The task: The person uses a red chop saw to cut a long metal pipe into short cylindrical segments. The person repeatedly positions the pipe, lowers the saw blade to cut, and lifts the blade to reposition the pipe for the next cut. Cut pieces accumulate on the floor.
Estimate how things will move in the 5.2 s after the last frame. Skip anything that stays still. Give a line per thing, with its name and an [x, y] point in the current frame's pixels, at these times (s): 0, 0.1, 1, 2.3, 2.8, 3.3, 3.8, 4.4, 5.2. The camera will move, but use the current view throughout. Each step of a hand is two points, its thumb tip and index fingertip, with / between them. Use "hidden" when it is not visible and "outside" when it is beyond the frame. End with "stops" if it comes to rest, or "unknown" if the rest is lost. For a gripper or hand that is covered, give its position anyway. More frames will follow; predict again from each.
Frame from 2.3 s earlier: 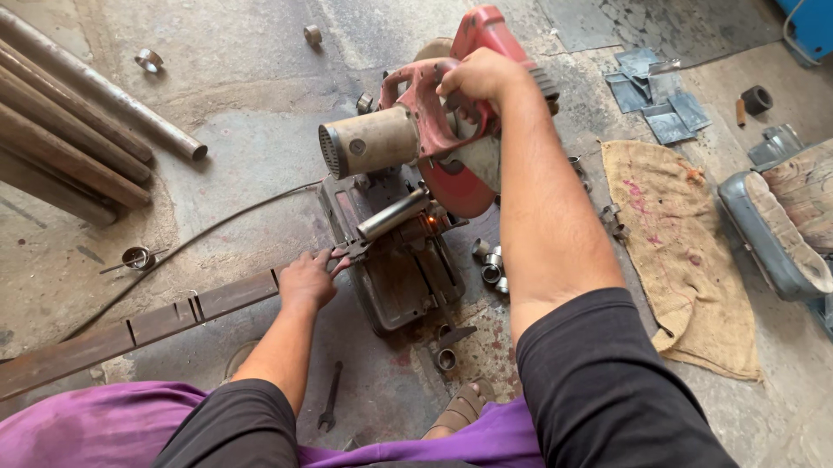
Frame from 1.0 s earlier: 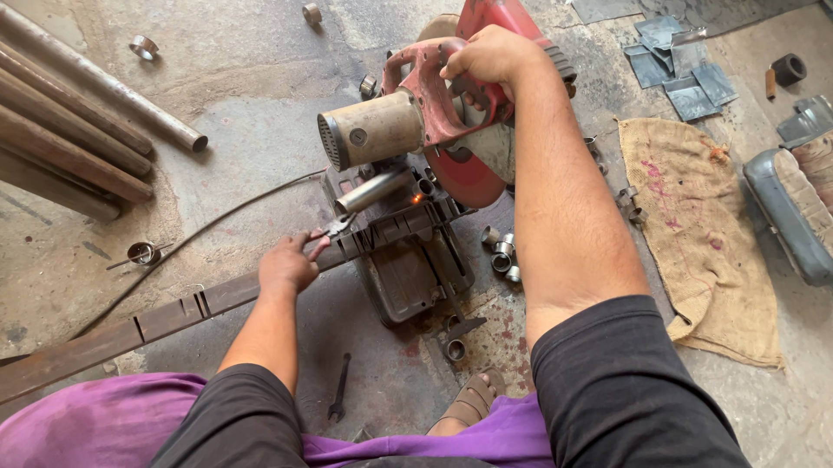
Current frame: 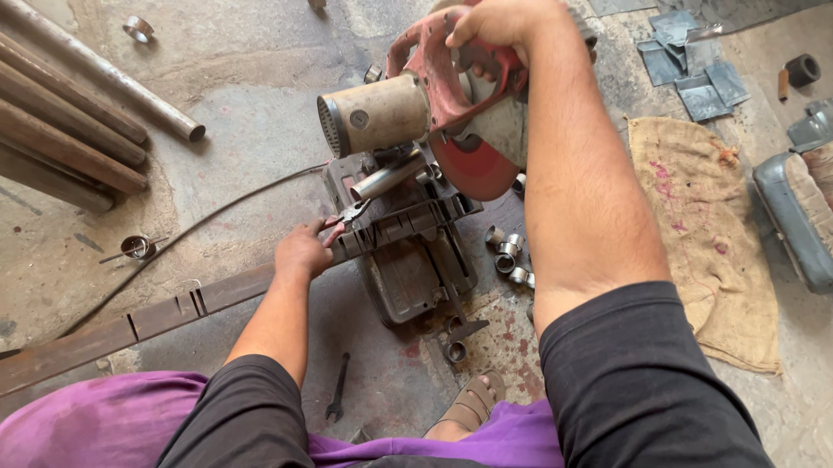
red chop saw: [442, 101] [443, 100] [442, 102] [439, 129] [441, 141] [441, 144] [443, 146] stops
red-handled pliers: [338, 222] [333, 226] [353, 234] [363, 244] stops
short steel pipe: [388, 178] [383, 183] [414, 200] [416, 218] stops
left hand: [330, 240]/[321, 220] [328, 238]/[316, 221] [346, 243]/[335, 234] [363, 255]/[346, 244] [366, 254]/[349, 241] [364, 253]/[349, 239] [361, 255]/[350, 240] [367, 254]/[350, 241] [351, 263]/[351, 241]
right hand: [453, 44]/[462, 45] [452, 40]/[462, 47] [448, 37]/[453, 39] [459, 106]/[463, 98] [463, 130]/[465, 125] [461, 136]/[466, 128] [463, 138]/[468, 130] [464, 140]/[468, 132] [465, 148]/[471, 141]

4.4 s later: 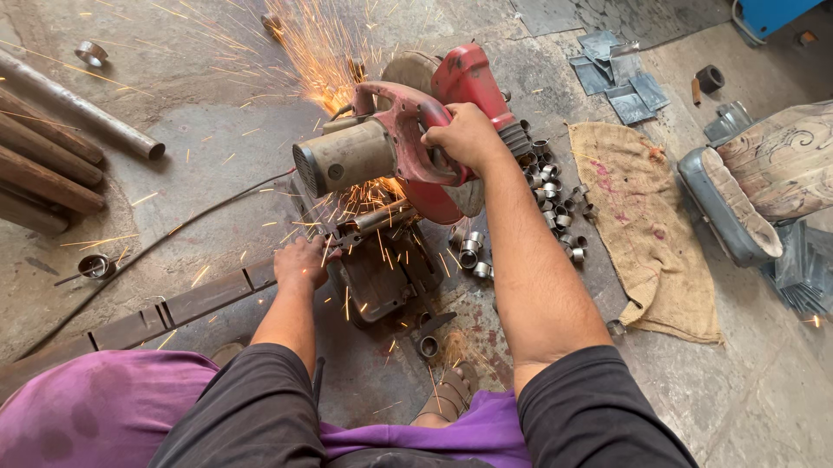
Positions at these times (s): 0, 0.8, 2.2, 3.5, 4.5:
red chop saw: [409, 147] [412, 150] [413, 159] [414, 168] [414, 171]
left hand: [338, 255]/[319, 243] [322, 265]/[321, 243] [317, 257]/[321, 241] [322, 250]/[324, 238] [331, 257]/[325, 244]
right hand: [428, 141]/[432, 133] [430, 149]/[435, 141] [433, 172]/[438, 155] [435, 189]/[437, 167] [438, 195]/[440, 174]

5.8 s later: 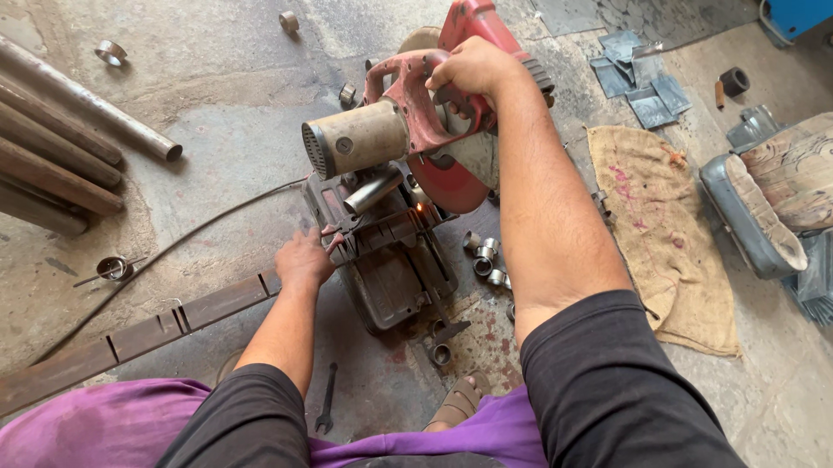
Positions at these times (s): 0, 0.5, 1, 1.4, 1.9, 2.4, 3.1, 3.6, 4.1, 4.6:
red chop saw: [424, 127] [426, 131] [424, 131] [427, 131] [427, 132] [428, 132] [432, 146] [435, 158] stops
red-handled pliers: [336, 237] [323, 238] [351, 227] [351, 237] [335, 259] [355, 256] [372, 251] stops
short steel pipe: [372, 191] [356, 196] [389, 189] [398, 205] [389, 234] [402, 227] [415, 225] stops
left hand: [337, 244]/[313, 235] [317, 256]/[301, 239] [351, 237]/[330, 232] [351, 245]/[331, 242] [319, 271]/[316, 256] [351, 268]/[336, 254] [373, 261]/[353, 250] [373, 261]/[353, 250] [368, 263]/[353, 248] [375, 262]/[352, 247]
right hand: [432, 87]/[445, 85] [439, 92]/[449, 93] [438, 94]/[448, 95] [437, 92]/[448, 92] [433, 93]/[441, 90] [439, 95]/[445, 93] [448, 132]/[452, 120] [451, 152]/[453, 143] stops

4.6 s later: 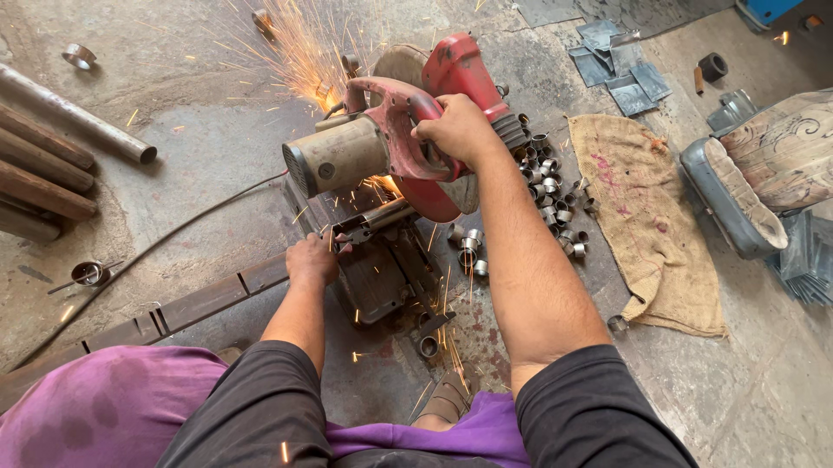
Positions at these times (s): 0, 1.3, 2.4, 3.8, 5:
red chop saw: [404, 146] [404, 149] [404, 154] [406, 164] [411, 172]
left hand: [351, 250]/[326, 236] [348, 249]/[329, 237] [329, 257]/[328, 241] stops
right hand: [418, 135]/[423, 125] [419, 142]/[425, 132] [423, 159]/[430, 147] [427, 183]/[432, 161] [430, 194]/[437, 169]

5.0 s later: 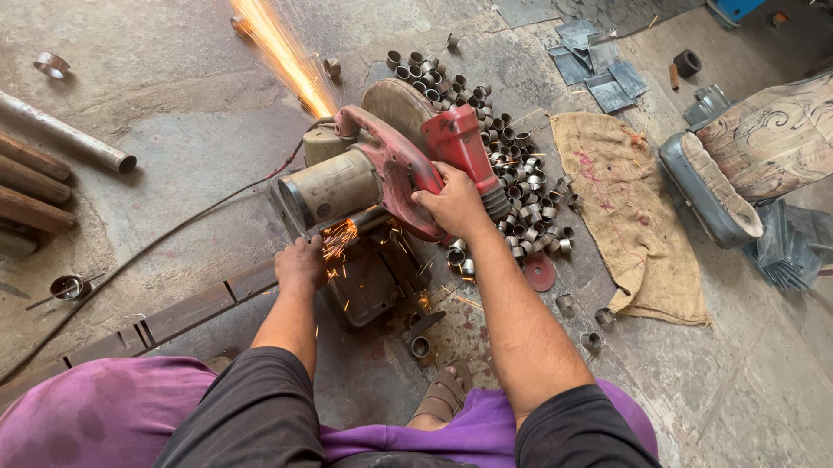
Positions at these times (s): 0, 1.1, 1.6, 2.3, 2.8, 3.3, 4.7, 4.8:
red chop saw: [394, 173] [396, 175] [394, 133] [368, 121] [372, 121] [370, 121] [380, 145] [379, 145]
red-handled pliers: [329, 246] [337, 242] [323, 230] [329, 229] [330, 236] [339, 233] stops
short steel pipe: [371, 217] [371, 218] [353, 188] [368, 205] [370, 204] [377, 206] stops
left hand: [318, 262]/[316, 243] [339, 252]/[318, 244] [319, 245]/[306, 229] [336, 237]/[317, 230] [328, 251]/[316, 236] [343, 243]/[323, 234] stops
right hand: [415, 195]/[421, 169] [421, 208]/[425, 182] [407, 110]/[410, 106] [376, 86]/[385, 79] [380, 87]/[387, 81] [376, 88]/[384, 85] [395, 133]/[398, 127] [397, 133]/[400, 127]

